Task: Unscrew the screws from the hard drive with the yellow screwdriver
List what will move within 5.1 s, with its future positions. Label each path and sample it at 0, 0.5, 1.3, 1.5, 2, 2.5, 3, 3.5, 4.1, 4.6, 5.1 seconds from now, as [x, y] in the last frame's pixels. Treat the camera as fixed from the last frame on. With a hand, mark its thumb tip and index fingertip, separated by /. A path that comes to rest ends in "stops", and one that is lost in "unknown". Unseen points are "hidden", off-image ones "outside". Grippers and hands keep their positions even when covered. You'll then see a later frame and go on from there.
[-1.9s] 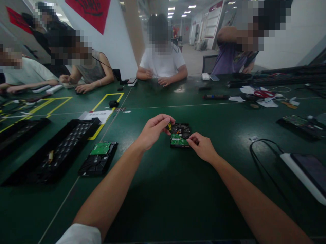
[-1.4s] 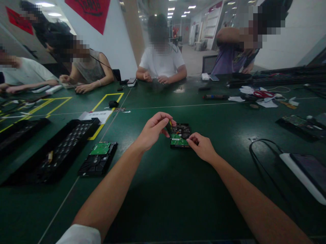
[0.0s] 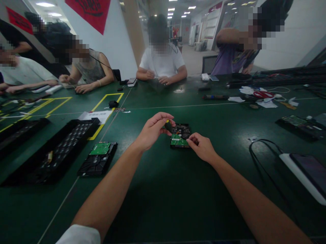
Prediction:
left hand: [168, 119]/[173, 119] [173, 122]/[175, 122] [168, 120]/[174, 118] [168, 120]/[175, 118] [172, 121]/[175, 121] [171, 120]/[175, 121] [171, 120]/[173, 119] [174, 122]/[175, 125] [170, 120]/[173, 122] [169, 119]/[173, 122] [171, 122]/[174, 122]

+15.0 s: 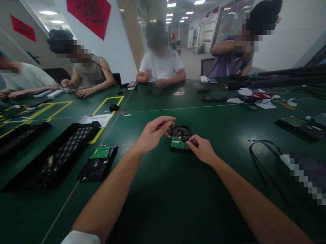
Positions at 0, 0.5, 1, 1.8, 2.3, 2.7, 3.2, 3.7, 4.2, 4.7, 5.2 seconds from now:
left hand: [171, 124]/[176, 120] [173, 127]/[175, 123] [170, 122]/[175, 122] [173, 127]/[175, 124] [171, 125]/[174, 122] [172, 124]/[174, 125] [170, 122]/[174, 124] [172, 126]/[176, 126] [172, 125]/[173, 127] stops

